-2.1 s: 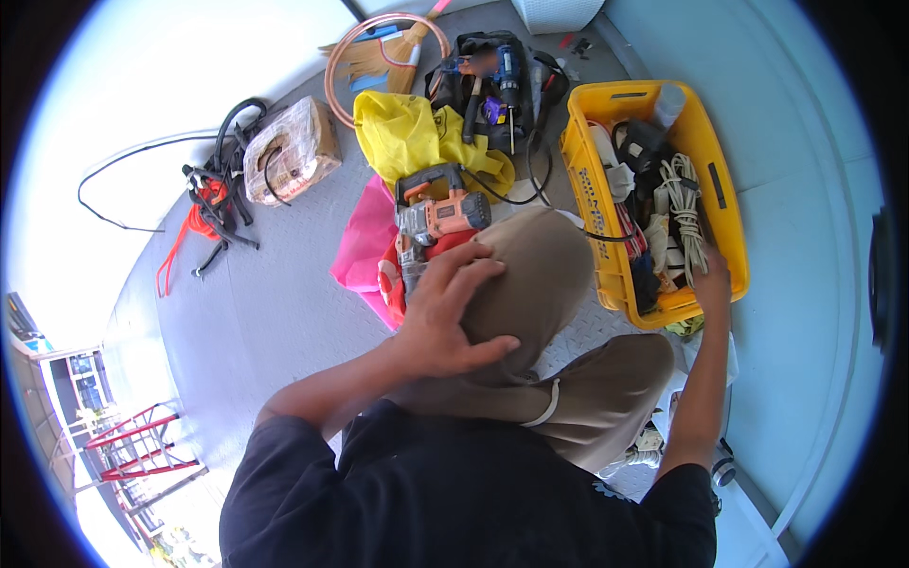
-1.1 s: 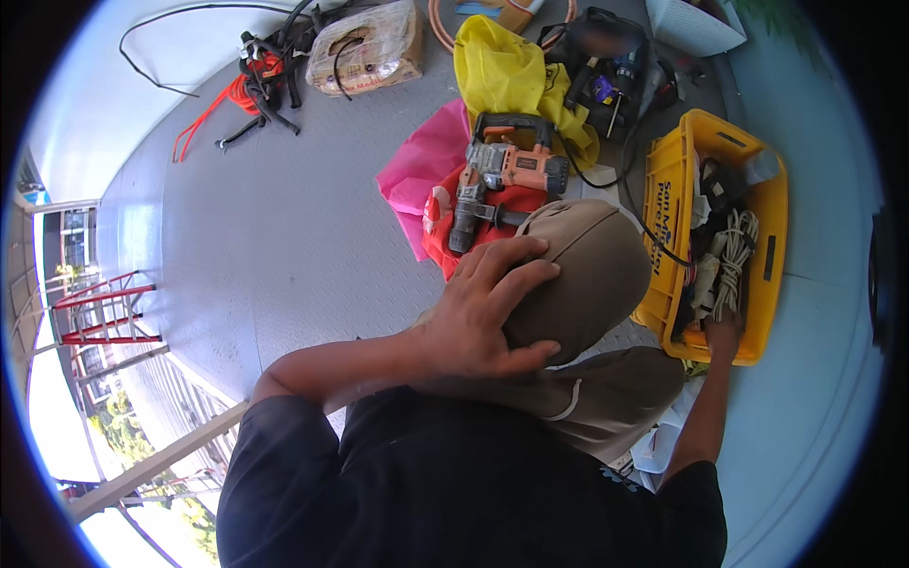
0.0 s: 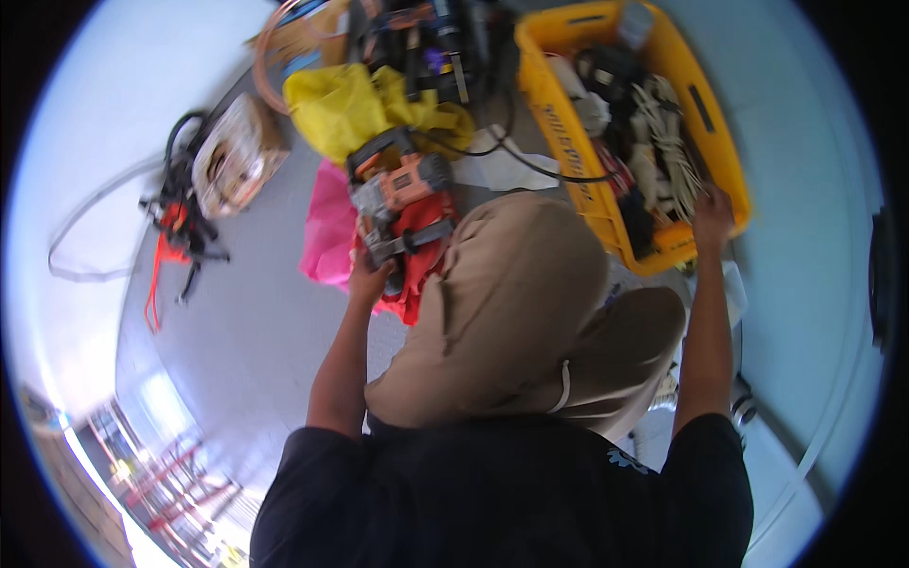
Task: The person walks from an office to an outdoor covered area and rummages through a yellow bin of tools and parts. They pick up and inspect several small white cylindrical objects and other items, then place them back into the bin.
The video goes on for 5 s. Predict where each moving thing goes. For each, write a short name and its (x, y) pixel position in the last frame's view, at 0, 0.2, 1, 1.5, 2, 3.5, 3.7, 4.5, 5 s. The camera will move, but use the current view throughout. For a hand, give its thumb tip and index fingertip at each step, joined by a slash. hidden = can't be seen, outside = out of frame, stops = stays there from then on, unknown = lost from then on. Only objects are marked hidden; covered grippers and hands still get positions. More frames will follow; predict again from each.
red and white cable coil with white wrapping: (602, 139) (602, 139) (602, 139) (588, 124) (620, 119) (666, 100) (665, 102) (663, 103) (657, 103)
left hand: (387, 260)/(376, 252) (378, 256)/(365, 244) (561, 91)/(545, 82) (570, 88)/(551, 82) (580, 87)/(593, 43) (547, 80)/(544, 67) (540, 85)/(541, 72) (565, 113)/(564, 104) (581, 137)/(583, 137)
right hand: (703, 191)/(705, 182) (695, 190)/(700, 182) (674, 185)/(674, 186) (572, 148)/(588, 152) (617, 143)/(619, 140) (671, 134)/(659, 134) stops

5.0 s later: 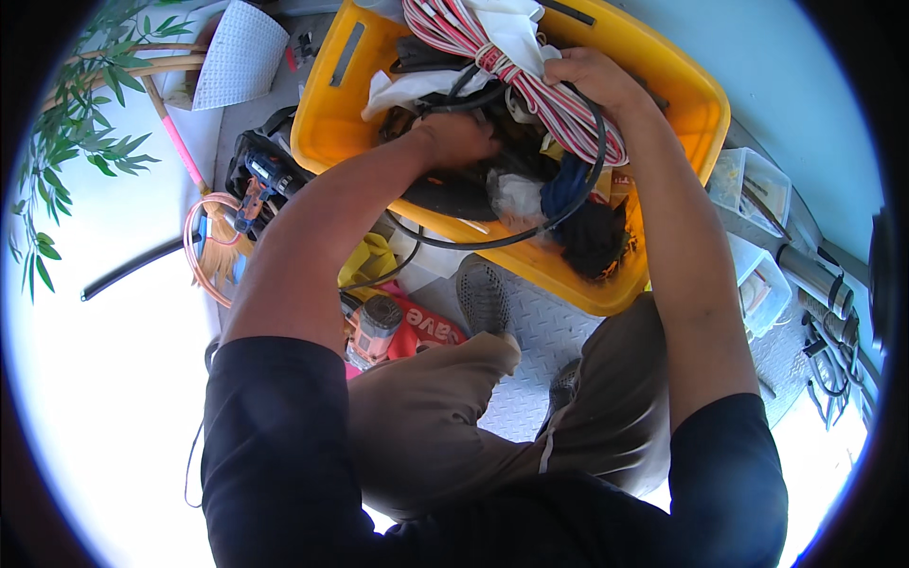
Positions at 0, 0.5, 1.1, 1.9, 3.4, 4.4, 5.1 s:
red and white cable coil with white wrapping: (497, 61) (497, 58) (488, 62) (486, 64) (410, 128) stops
white plastic cable gland: hidden hidden hidden hidden (679, 370) (769, 288) (733, 334)
white plastic cable gland: hidden hidden hidden hidden (664, 390) (694, 331) (643, 363)
pair of white plastic cable glands: hidden hidden hidden hidden (655, 286) (784, 338) (748, 391)
left hand: (478, 152)/(483, 148) (464, 152)/(471, 137) (419, 151)/(417, 147) (378, 111)/(376, 108) (688, 363)/(687, 348) (757, 312)/(752, 249) (698, 318)/(736, 258)
right hand: (545, 72)/(540, 76) (543, 74)/(538, 78) (537, 76)/(537, 85) (520, 100)/(518, 72) (642, 298)/(662, 278) (744, 338)/(787, 303) (715, 377)/(775, 354)

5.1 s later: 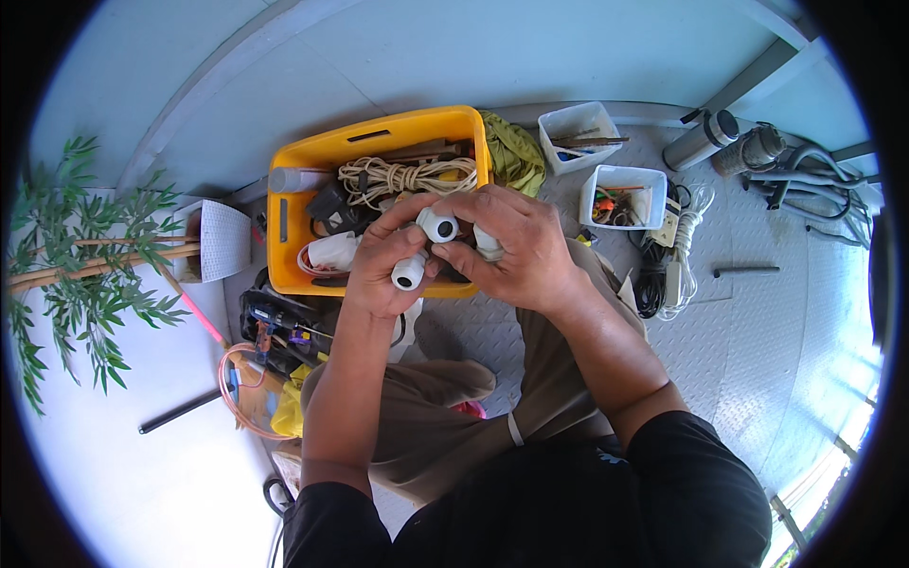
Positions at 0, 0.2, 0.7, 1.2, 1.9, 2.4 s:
white plastic cable gland: (439, 224) (442, 220) (449, 184) (445, 185) (466, 227) (447, 212)
white plastic cable gland: (409, 273) (423, 274) (440, 233) (438, 227) (463, 264) (446, 246)
pair of white plastic cable glands: (487, 241) (487, 237) (527, 195) (503, 207) (521, 202) (499, 208)
left hand: (411, 233)/(430, 195) (415, 235)/(431, 194) (428, 198)/(437, 173) (420, 195)/(442, 176) (478, 223)/(474, 216) (445, 206)/(439, 185)
right hand: (444, 250)/(445, 209) (441, 242)/(454, 207) (508, 205)/(506, 184) (491, 216)/(486, 199) (533, 163)/(496, 192) (509, 170)/(474, 186)

